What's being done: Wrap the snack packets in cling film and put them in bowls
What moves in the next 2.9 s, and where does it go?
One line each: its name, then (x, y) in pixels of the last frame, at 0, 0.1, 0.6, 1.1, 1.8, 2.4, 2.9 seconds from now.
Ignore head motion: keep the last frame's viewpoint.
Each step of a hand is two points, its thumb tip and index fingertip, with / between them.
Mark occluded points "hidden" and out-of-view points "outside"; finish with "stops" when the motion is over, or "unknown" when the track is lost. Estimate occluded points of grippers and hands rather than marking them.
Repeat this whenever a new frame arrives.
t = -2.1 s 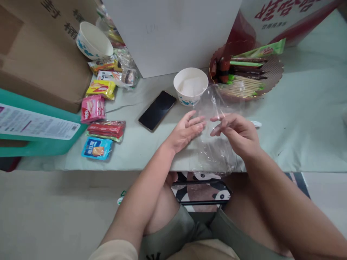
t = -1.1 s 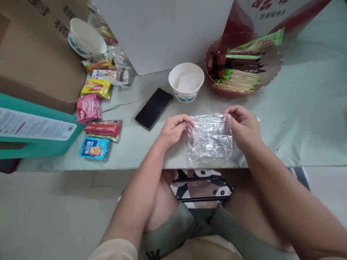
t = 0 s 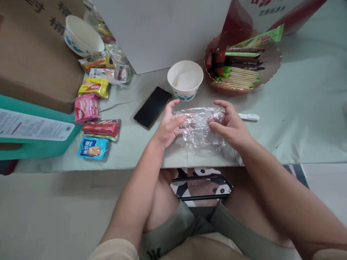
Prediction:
clear cling film sheet: (201, 128) (201, 127) (198, 121) (200, 125) (201, 134) (203, 119) (200, 128)
left hand: (185, 114)/(181, 102) (192, 121)/(183, 104) (192, 117)/(185, 115) (192, 118)/(189, 116) (191, 130)/(192, 120) (202, 124)/(200, 120) (193, 120)/(194, 124)
right hand: (208, 124)/(212, 104) (209, 124)/(213, 102) (204, 122)/(208, 117) (207, 117)/(206, 117) (216, 123)/(216, 114) (203, 122)/(203, 120) (204, 125)/(209, 122)

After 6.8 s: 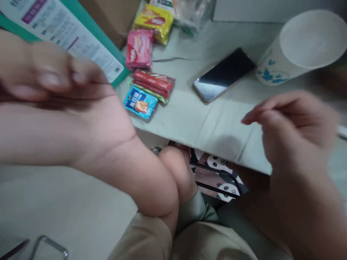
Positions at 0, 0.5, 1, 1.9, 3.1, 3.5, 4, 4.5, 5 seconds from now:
bundle of red and green snack packets: (153, 84) (148, 83) (184, 85) (283, 91) (247, 77) (236, 77) (231, 76) (273, 105) (269, 106)
white utility knife: (342, 132) (342, 132) (342, 132) (323, 120) (282, 117) (274, 124) (302, 116) outside outside
clear cling film wrapper: hidden hidden hidden (288, 80) (251, 79) (239, 80) (233, 79) (275, 101) (275, 106)

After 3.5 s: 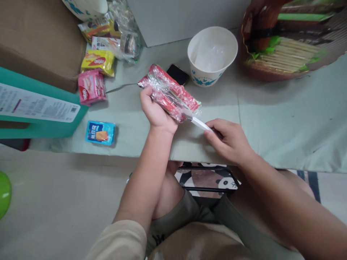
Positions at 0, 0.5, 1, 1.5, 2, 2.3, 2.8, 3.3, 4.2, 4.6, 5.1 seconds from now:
bundle of red and green snack packets: (170, 94) (165, 95) (210, 107) (208, 108) (209, 113) (211, 115) (215, 114) (214, 128) (211, 130) (205, 131) (207, 129)
white utility knife: (205, 127) (234, 111) (259, 105) stops
clear cling film wrapper: (172, 96) (166, 97) (207, 104) (211, 108) (200, 113) (192, 114) (216, 118) (210, 128) (211, 142) (214, 141) (204, 127)
left hand: (146, 84)/(165, 84) (144, 78)/(163, 85) (209, 105)/(202, 87) (178, 92)/(175, 98) (188, 97)/(185, 94) (178, 92)/(174, 92) (195, 121)/(199, 110) (185, 99)/(185, 102) (188, 97)/(183, 107) (198, 119)/(191, 120) (183, 104)/(178, 115)
right hand: (205, 133)/(203, 135) (233, 117)/(229, 115) (229, 123)/(224, 120) (258, 118)/(250, 120) (231, 117)/(223, 113) (233, 125)/(221, 121) (221, 140)/(220, 144) (219, 158)/(217, 161) (210, 149)/(202, 142) (208, 142)/(200, 121) (209, 137)/(205, 111)

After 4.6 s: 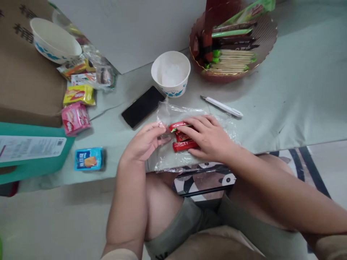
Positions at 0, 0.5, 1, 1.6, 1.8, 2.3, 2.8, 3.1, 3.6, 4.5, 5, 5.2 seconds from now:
bundle of red and green snack packets: (187, 136) (187, 134) (193, 131) (210, 118) (220, 112) (250, 99) outside (225, 52) (224, 54) (235, 55) stops
clear cling film wrapper: (190, 144) (175, 135) (174, 137) (177, 134) (178, 133) (177, 133) (179, 134) (181, 134) (181, 132) (179, 151) (181, 145) (174, 140)
left hand: (170, 129)/(166, 130) (150, 120)/(151, 129) (142, 114)/(155, 124) (131, 109)/(151, 120) (123, 113)/(147, 125) (115, 116)/(143, 129) (126, 133)/(137, 139) (129, 137)/(139, 142) (133, 137)/(138, 143) (116, 152)/(146, 148) (115, 122)/(135, 133) (118, 114)/(126, 130)
right hand: (189, 146)/(176, 129) (188, 142)/(176, 120) (189, 141)/(182, 113) (194, 126)/(199, 105) (217, 103)/(214, 95) (270, 74)/(245, 82) (231, 42)/(238, 6) (217, 73)/(217, 51) (216, 70)/(213, 43) (189, 129)/(189, 104) (224, 112)/(196, 110) (249, 106)/(202, 100)

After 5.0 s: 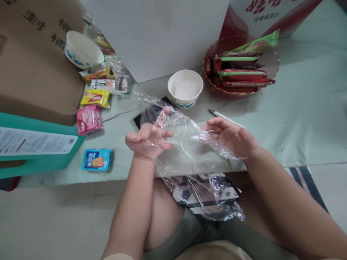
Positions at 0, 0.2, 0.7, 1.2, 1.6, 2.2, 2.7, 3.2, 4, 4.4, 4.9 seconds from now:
clear cling film wrapper: (194, 153) (185, 148) (189, 133) (202, 139) (200, 133) (189, 128) (187, 126) (201, 130) (207, 126) (206, 116) (207, 127)
left hand: (138, 127)/(150, 138) (140, 120)/(141, 134) (152, 125)/(145, 133) (173, 119)/(175, 119) (169, 113)/(164, 118) (130, 103)/(137, 109) (123, 103)/(128, 108) (158, 120)/(158, 110) (165, 118)/(163, 116) (171, 109)/(167, 111) (162, 111)/(159, 112)
right hand: (238, 128)/(208, 122) (261, 125)/(214, 114) (223, 117)/(227, 115) (237, 108)/(245, 110) (240, 105)/(235, 110) (232, 112)/(232, 102) (221, 111)/(226, 114) (240, 105)/(243, 110) (247, 104)/(255, 108) (253, 102)/(259, 104) (240, 110)/(250, 106)

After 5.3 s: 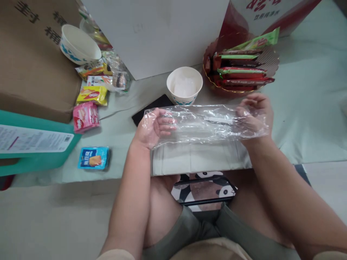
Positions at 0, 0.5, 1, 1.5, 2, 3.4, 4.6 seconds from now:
clear cling film wrapper: (203, 124) (198, 126) (196, 127) (195, 118) (195, 144) (198, 133) (190, 128)
left hand: (162, 104)/(167, 114) (157, 109)/(162, 112) (152, 110)/(161, 109) (161, 118)/(154, 98) (169, 133)/(169, 102) (180, 120)/(180, 123) (183, 123)/(181, 118)
right hand: (233, 111)/(246, 103) (229, 110)/(238, 109) (259, 104)/(249, 111) (236, 115)/(246, 103) (198, 133)/(194, 118) (211, 115)/(214, 113) (196, 123)/(201, 124)

